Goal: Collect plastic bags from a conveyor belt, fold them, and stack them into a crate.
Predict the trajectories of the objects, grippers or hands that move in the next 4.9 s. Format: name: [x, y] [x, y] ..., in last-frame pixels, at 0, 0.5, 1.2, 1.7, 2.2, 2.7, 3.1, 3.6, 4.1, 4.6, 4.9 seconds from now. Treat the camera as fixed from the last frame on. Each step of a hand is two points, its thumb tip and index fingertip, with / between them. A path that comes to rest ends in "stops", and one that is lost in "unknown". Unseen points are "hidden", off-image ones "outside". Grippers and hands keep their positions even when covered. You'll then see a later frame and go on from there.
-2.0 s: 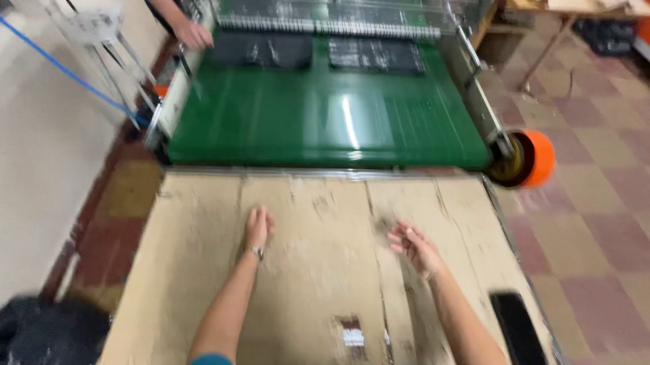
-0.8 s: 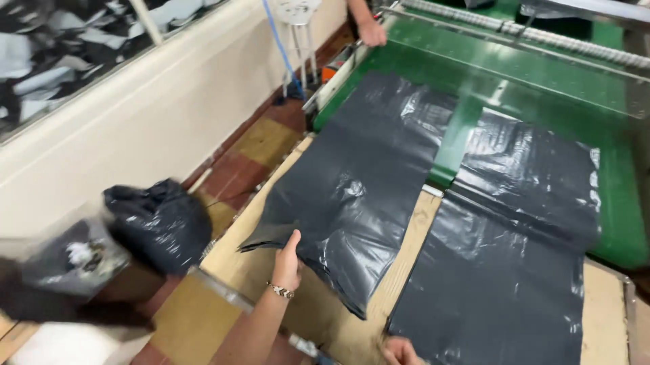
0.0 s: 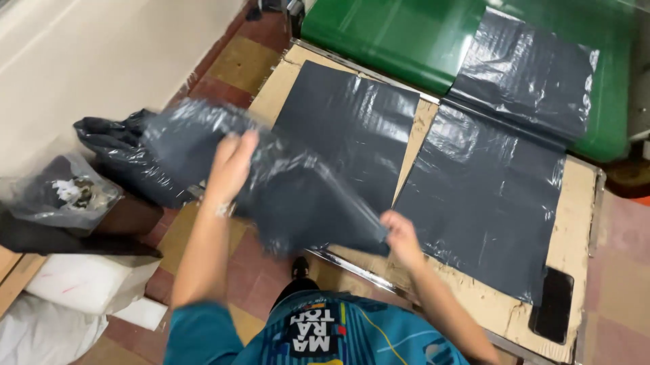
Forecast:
dark gray plastic bag bundle: [305, 167] [326, 137] [336, 137] [346, 141] [328, 177] [325, 179] [322, 179] [324, 194] [306, 181] stops
dark gray plastic bag bundle: [500, 152] [500, 152] [500, 152] [500, 152] [500, 152] [500, 152] [500, 152] [500, 152] [500, 152] [508, 156] [510, 161]
left hand: [257, 135]/[262, 135] [254, 177]/[235, 179] [288, 164]/[276, 146] [346, 153]/[352, 142] [269, 124]/[271, 122] [331, 174]/[332, 151] [272, 209]/[278, 184] [292, 158]/[299, 183] [292, 157]/[289, 142] [430, 258]/[433, 224] [434, 269]/[440, 228]
right hand: [384, 227]/[380, 224] [387, 166]/[392, 169] [401, 152]/[417, 147] [398, 112]/[406, 99] [369, 217]/[370, 210] [318, 170]/[333, 152] [321, 196]/[339, 171] [329, 230]/[324, 228] [451, 236]/[455, 233] [517, 240]/[552, 248] [519, 238]/[548, 241]

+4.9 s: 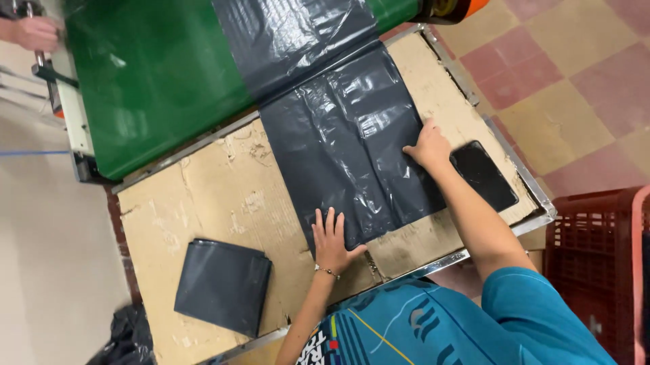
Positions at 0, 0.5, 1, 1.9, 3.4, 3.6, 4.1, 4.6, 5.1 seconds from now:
dark gray plastic bag bundle: [335, 106] [329, 127] [335, 204] [341, 162] [352, 202] [351, 201] [353, 202] [372, 213] [387, 202]
left hand: [369, 249]/[342, 214] [382, 258]/[354, 226] [295, 320]/[294, 309] [248, 171]/[259, 171] [284, 187]/[281, 183] [283, 199]/[266, 192] [345, 257]/[340, 259] [336, 190]/[349, 216] [358, 190]/[348, 183]
right hand: [406, 150]/[427, 129] [401, 174]/[399, 141] [460, 226]/[443, 196] [375, 87]/[379, 82] [423, 203]/[417, 201] [434, 216]/[419, 203] [348, 265]/[337, 237] [393, 251]/[389, 243] [403, 234]/[401, 235]

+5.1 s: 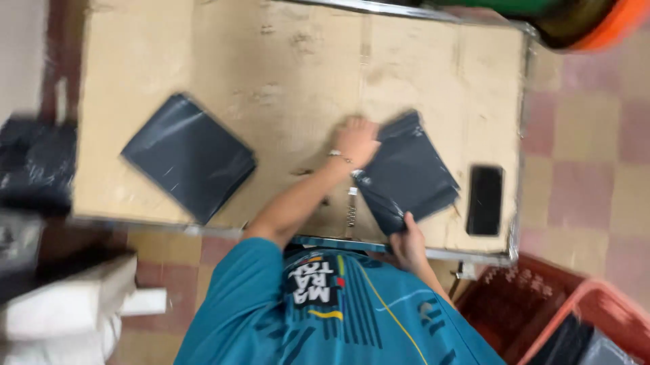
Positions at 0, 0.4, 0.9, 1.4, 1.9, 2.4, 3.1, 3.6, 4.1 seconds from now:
dark gray plastic bag bundle: [406, 172] [343, 167] [185, 150] [176, 151] [182, 185] outside outside outside outside
left hand: [382, 145]/[376, 132] [285, 170]/[265, 152] [149, 132]/[134, 125] [168, 124]/[151, 99] [192, 154]/[191, 137] outside/[458, 339] outside outside outside
right hand: [402, 209]/[394, 207] [364, 175]/[365, 171] [214, 177]/[221, 169] [165, 214]/[151, 189] [191, 210]/[226, 158] outside outside outside outside

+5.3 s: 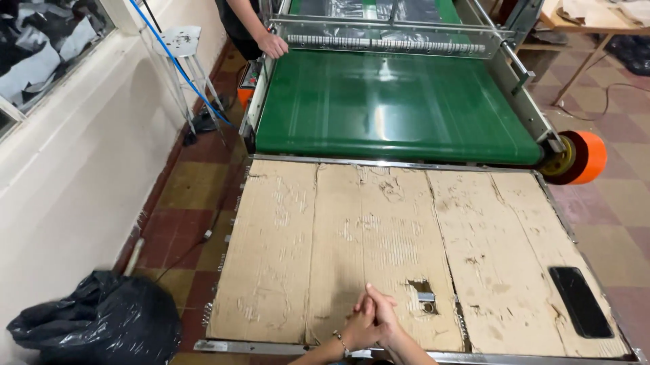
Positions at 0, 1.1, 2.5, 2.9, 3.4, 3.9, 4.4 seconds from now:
dark gray plastic bag bundle: [330, 14] [330, 14] [318, 233] [325, 224] [322, 219] [322, 210] [323, 229]
left hand: [392, 326]/[390, 298] [316, 159]/[323, 166] [255, 214]/[253, 204] [255, 281]/[240, 292] [294, 256]/[282, 244] [333, 237]/[326, 221] [245, 216]/[261, 223]
right hand: [367, 284]/[364, 307] [438, 167]/[429, 167] [392, 271]/[386, 258] [368, 229]/[371, 227] [371, 210]/[379, 209] [353, 178]/[360, 174] [376, 244]/[375, 242]

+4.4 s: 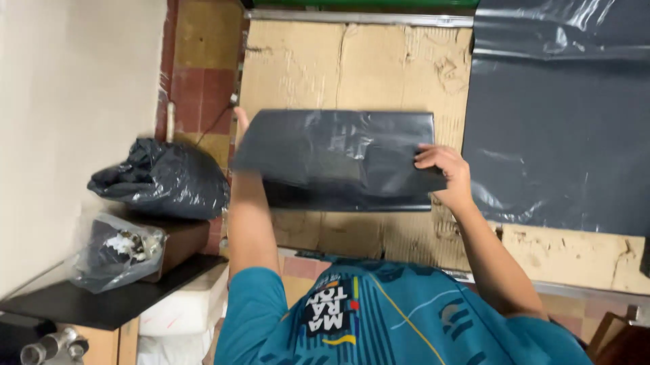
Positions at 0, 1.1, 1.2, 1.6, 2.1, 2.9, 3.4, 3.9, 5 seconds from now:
dark gray plastic bag bundle: [340, 160] [357, 206] [364, 202] [364, 183] [343, 184] stops
dark gray plastic bag bundle: [561, 112] [561, 112] [561, 112] [561, 112] [595, 130] [647, 117] outside [645, 201] [554, 116]
left hand: [249, 113]/[270, 121] [339, 215]/[340, 217] [327, 173]/[336, 189] [317, 170]/[311, 167] [496, 225]/[498, 190] [518, 233]/[513, 188] [505, 345]/[486, 335] [449, 93]/[477, 107] [531, 149]/[531, 131]
right hand: [414, 167]/[412, 167] [354, 255]/[352, 242] [377, 237]/[373, 231] [436, 228]/[429, 223] [614, 173]/outside outside outside outside [610, 48]/[627, 44]

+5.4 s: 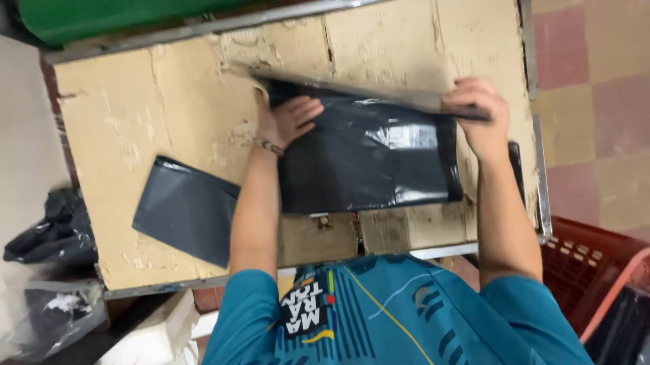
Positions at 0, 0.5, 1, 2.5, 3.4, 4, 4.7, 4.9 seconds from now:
dark gray plastic bag bundle: [366, 142] [367, 164] [371, 172] [396, 229] [167, 239] [189, 230] outside outside
left hand: [263, 93]/[300, 99] [294, 135]/[273, 121] [339, 229]/[333, 225] [363, 233]/[348, 221] [174, 203]/[142, 183] [178, 189]/[161, 176] [309, 344]/[287, 306] [407, 306]/[401, 259]
right hand: [440, 107]/[444, 101] [450, 196]/[437, 180] [350, 236]/[345, 205] [405, 212]/[412, 203] [213, 253]/[221, 226] [193, 276]/[195, 235] [345, 358]/[344, 322] outside

